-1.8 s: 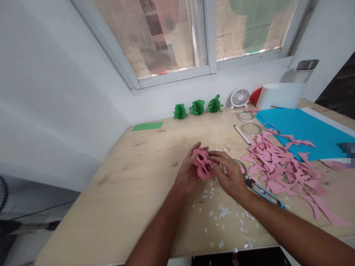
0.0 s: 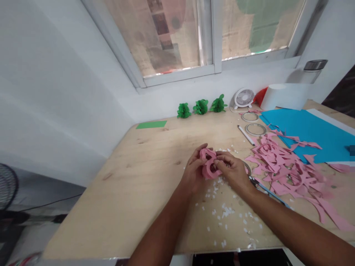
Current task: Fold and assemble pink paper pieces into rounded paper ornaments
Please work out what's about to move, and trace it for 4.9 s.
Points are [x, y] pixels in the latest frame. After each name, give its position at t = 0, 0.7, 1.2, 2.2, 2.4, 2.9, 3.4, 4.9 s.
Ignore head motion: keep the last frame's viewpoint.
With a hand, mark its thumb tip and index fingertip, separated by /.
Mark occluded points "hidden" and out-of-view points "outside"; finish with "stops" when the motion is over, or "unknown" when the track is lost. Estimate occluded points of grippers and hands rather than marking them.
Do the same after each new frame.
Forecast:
pink layered paper ornament: [210, 163] [215, 168] stops
left hand: [207, 161]/[206, 146] [214, 164]/[214, 150] [214, 163]/[214, 150] [212, 160]/[215, 155] [212, 161]/[216, 156] stops
right hand: [215, 160]/[212, 162] [217, 158]/[214, 162] [217, 158]/[214, 165] [217, 160]/[215, 170] [217, 161]/[215, 169] [217, 161]/[213, 164] stops

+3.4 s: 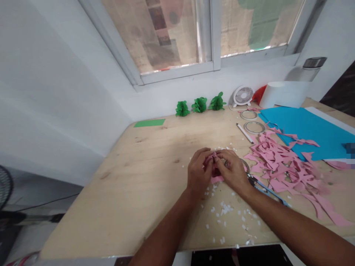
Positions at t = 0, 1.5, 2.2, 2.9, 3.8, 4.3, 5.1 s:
left hand: [211, 160]/[215, 155] [210, 159]/[213, 156] [209, 159]/[212, 158] [209, 159]/[213, 159] [197, 152]/[197, 153] [200, 150]/[202, 150] [213, 161]/[209, 145]

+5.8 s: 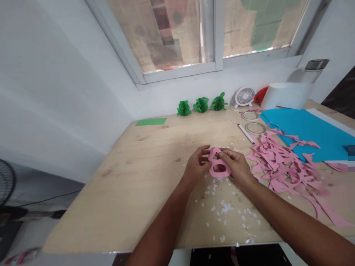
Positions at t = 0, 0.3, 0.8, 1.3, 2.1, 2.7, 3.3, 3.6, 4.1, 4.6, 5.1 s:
pink layered paper ornament: [218, 163] [218, 163] [217, 162] [216, 161] [218, 163] [216, 160] [211, 156] stops
left hand: [214, 165]/[210, 147] [214, 164]/[209, 146] [211, 161]/[206, 148] [209, 160]/[205, 148] [212, 163]/[215, 150] [211, 159]/[210, 147] [206, 155]/[203, 144] [204, 154]/[199, 143] [213, 159]/[215, 156] [211, 157]/[214, 159] [210, 157]/[213, 158]
right hand: [218, 153]/[217, 157] [218, 153]/[217, 157] [218, 153]/[216, 158] [218, 153]/[215, 156] [220, 153]/[219, 157] [220, 153]/[217, 156] [219, 155]/[214, 155] [220, 155]/[214, 156] [218, 156]/[213, 160] [217, 160]/[209, 158] [215, 159]/[208, 159]

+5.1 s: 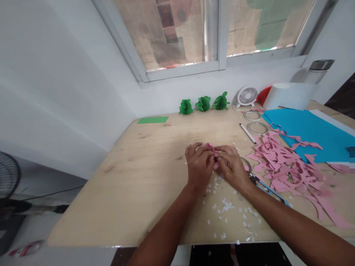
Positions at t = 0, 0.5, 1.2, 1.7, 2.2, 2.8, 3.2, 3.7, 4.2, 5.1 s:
pink layered paper ornament: [214, 157] [214, 156] [218, 148] [217, 147] [216, 152] [213, 153] [213, 153] [214, 154] [213, 163] [209, 155]
left hand: [212, 156]/[215, 157] [206, 156]/[208, 157] [198, 152]/[202, 154] [201, 149]/[195, 141] [214, 153]/[211, 142] [213, 153]/[208, 142] [213, 153]/[207, 142] [212, 153]/[204, 142] [214, 155]/[204, 141] [206, 149]/[198, 140]
right hand: [218, 158]/[210, 157] [221, 152]/[214, 155] [229, 146]/[222, 147] [229, 146]/[224, 147] [225, 148]/[220, 151] [219, 153]/[214, 148] [220, 153]/[215, 148] [222, 153]/[215, 150] [219, 157]/[210, 154] [214, 162]/[211, 156]

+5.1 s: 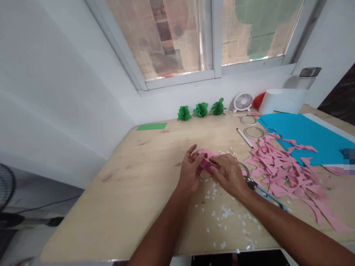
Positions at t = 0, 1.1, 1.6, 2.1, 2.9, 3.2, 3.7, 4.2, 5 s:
pink layered paper ornament: [206, 161] [209, 162] [204, 159] [202, 157] [211, 165] [214, 168] [214, 169] stops
left hand: [203, 155]/[195, 146] [204, 160]/[197, 145] [202, 159]/[193, 144] [200, 164]/[194, 144] [210, 162]/[205, 146] [215, 165]/[214, 151] [217, 167]/[215, 149] [217, 165]/[211, 147] [215, 163]/[211, 154]
right hand: [212, 167]/[209, 162] [217, 161]/[214, 151] [214, 166]/[206, 158] [211, 170]/[205, 165] [215, 163]/[212, 161] [215, 163]/[213, 162] [215, 163]/[213, 162] [216, 162]/[213, 161] [218, 161]/[218, 164]

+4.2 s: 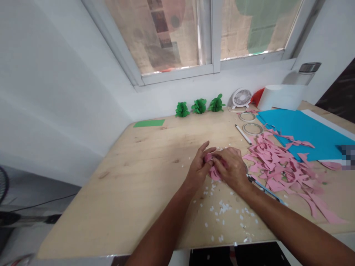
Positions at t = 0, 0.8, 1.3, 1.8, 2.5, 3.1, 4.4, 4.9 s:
pink layered paper ornament: [213, 166] [211, 167] [211, 167] [213, 166] [213, 165] [210, 162] [197, 154] [204, 161]
left hand: [215, 161]/[209, 144] [213, 159]/[209, 151] [213, 159]/[209, 152] [213, 159]/[210, 152] [214, 160]/[211, 152] [208, 154]/[203, 148] [188, 147]/[188, 143] [200, 150]/[197, 146]
right hand: [214, 159]/[211, 157] [216, 157]/[216, 160] [216, 157]/[217, 158] [215, 157]/[213, 158] [217, 158]/[213, 158] [217, 158]/[215, 159] [218, 159]/[214, 154] [213, 159]/[212, 148]

